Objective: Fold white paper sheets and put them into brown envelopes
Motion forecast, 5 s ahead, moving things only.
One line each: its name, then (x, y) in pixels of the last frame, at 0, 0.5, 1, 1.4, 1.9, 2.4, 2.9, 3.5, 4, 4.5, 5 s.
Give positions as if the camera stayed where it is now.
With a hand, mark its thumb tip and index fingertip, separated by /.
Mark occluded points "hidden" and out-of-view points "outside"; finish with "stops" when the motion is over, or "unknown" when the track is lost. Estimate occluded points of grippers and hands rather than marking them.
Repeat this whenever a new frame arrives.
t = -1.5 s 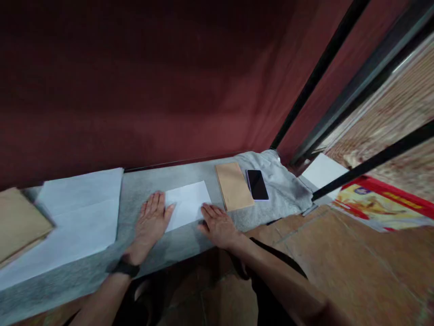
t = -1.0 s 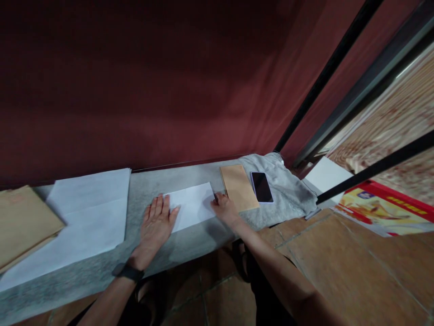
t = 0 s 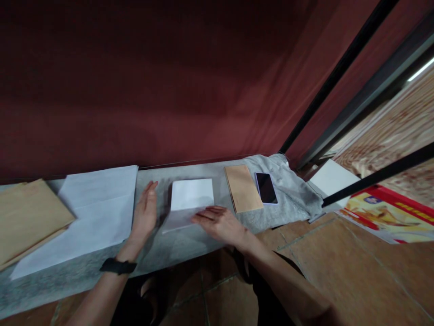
folded white paper sheet: (191, 208) (191, 221) stops
left hand: (153, 192)/(157, 183) (201, 222)/(207, 210) (204, 210)/(209, 199) (192, 205)/(193, 192) (177, 207)/(174, 194) (191, 251)/(202, 223) (177, 250)/(199, 236) (182, 252)/(200, 230) (194, 223)/(195, 206) (203, 246)/(205, 219) (185, 251)/(204, 234)
right hand: (200, 224)/(191, 222) (204, 251)/(193, 238) (201, 248)/(192, 238) (202, 249)/(192, 238) (205, 249)/(194, 238) (209, 233)/(200, 228) (204, 222)/(200, 212) (204, 209)/(203, 195) unknown

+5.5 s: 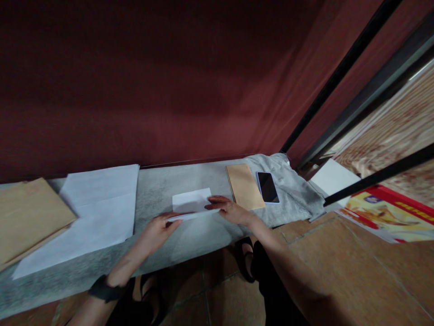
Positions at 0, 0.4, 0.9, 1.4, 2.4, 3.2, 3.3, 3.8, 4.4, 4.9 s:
left hand: (181, 221)/(182, 223) (180, 216)/(180, 217) (179, 214)/(176, 201) (178, 214)/(176, 200) (184, 211)/(184, 201) (197, 218)/(190, 203) (196, 218)/(188, 202) (194, 218)/(187, 202) (190, 215)/(183, 200) (204, 215)/(202, 198)
right hand: (217, 211)/(206, 210) (211, 209)/(209, 212) (212, 206)/(213, 205) (213, 207)/(213, 196) (201, 216)/(203, 199) (211, 209)/(212, 195) (212, 209)/(212, 195) (201, 218)/(201, 202) (202, 224)/(208, 204) (209, 218)/(211, 202)

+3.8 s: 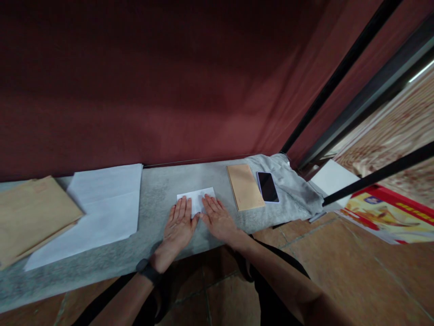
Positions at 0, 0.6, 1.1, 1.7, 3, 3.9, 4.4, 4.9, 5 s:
left hand: (196, 216)/(189, 200) (192, 213)/(185, 198) (206, 212)/(204, 197) (203, 208)/(197, 195) (190, 206)/(182, 194) (187, 205)/(179, 194) (213, 225)/(213, 206) (209, 226)/(203, 207) (209, 227)/(203, 207)
right hand: (203, 216)/(203, 200) (204, 221)/(209, 202) (211, 216)/(212, 200) (211, 215)/(212, 201) (206, 203)/(211, 190) (216, 201)/(219, 189) (203, 231)/(199, 211) (212, 219)/(214, 203) (214, 218)/(215, 203)

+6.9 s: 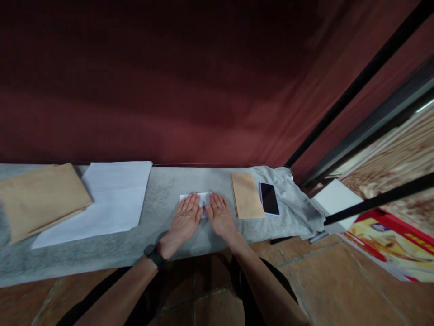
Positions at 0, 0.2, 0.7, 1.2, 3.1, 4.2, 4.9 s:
left hand: (199, 211)/(199, 197) (200, 214)/(204, 201) (190, 206)/(189, 195) (185, 199)/(187, 194) (185, 200)/(191, 189) unknown
right hand: (208, 207)/(210, 197) (202, 209)/(204, 198) (205, 209)/(210, 196) (206, 209)/(211, 196) (213, 210)/(211, 218) (200, 216)/(202, 203) (205, 218)/(212, 202)

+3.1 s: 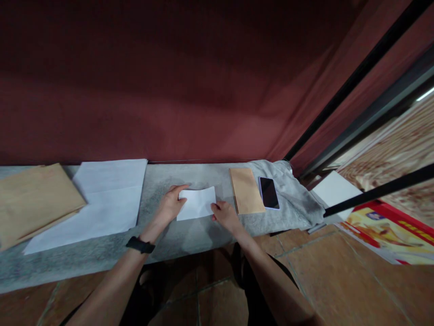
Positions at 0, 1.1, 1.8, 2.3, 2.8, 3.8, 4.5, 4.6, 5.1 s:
right hand: (212, 207)/(211, 215) (199, 214)/(200, 200) (205, 216)/(211, 199) (205, 206)/(210, 193) (203, 204)/(206, 192) (207, 199)/(206, 192) (206, 209)/(212, 195) (208, 208)/(214, 195) (202, 221)/(203, 205)

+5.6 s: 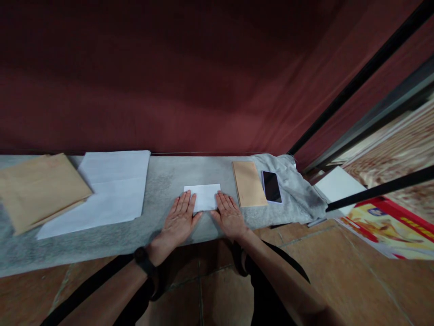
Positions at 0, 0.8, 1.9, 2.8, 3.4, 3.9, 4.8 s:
left hand: (200, 214)/(194, 196) (206, 217)/(210, 199) (198, 207)/(195, 192) (206, 200)/(209, 187) (206, 205)/(209, 190) (212, 221)/(215, 204) (215, 229)/(215, 209)
right hand: (212, 212)/(216, 195) (207, 215)/(209, 197) (213, 211)/(218, 195) (212, 210)/(214, 196) (213, 200)/(211, 189) (213, 196)/(212, 185) (207, 202)/(203, 192)

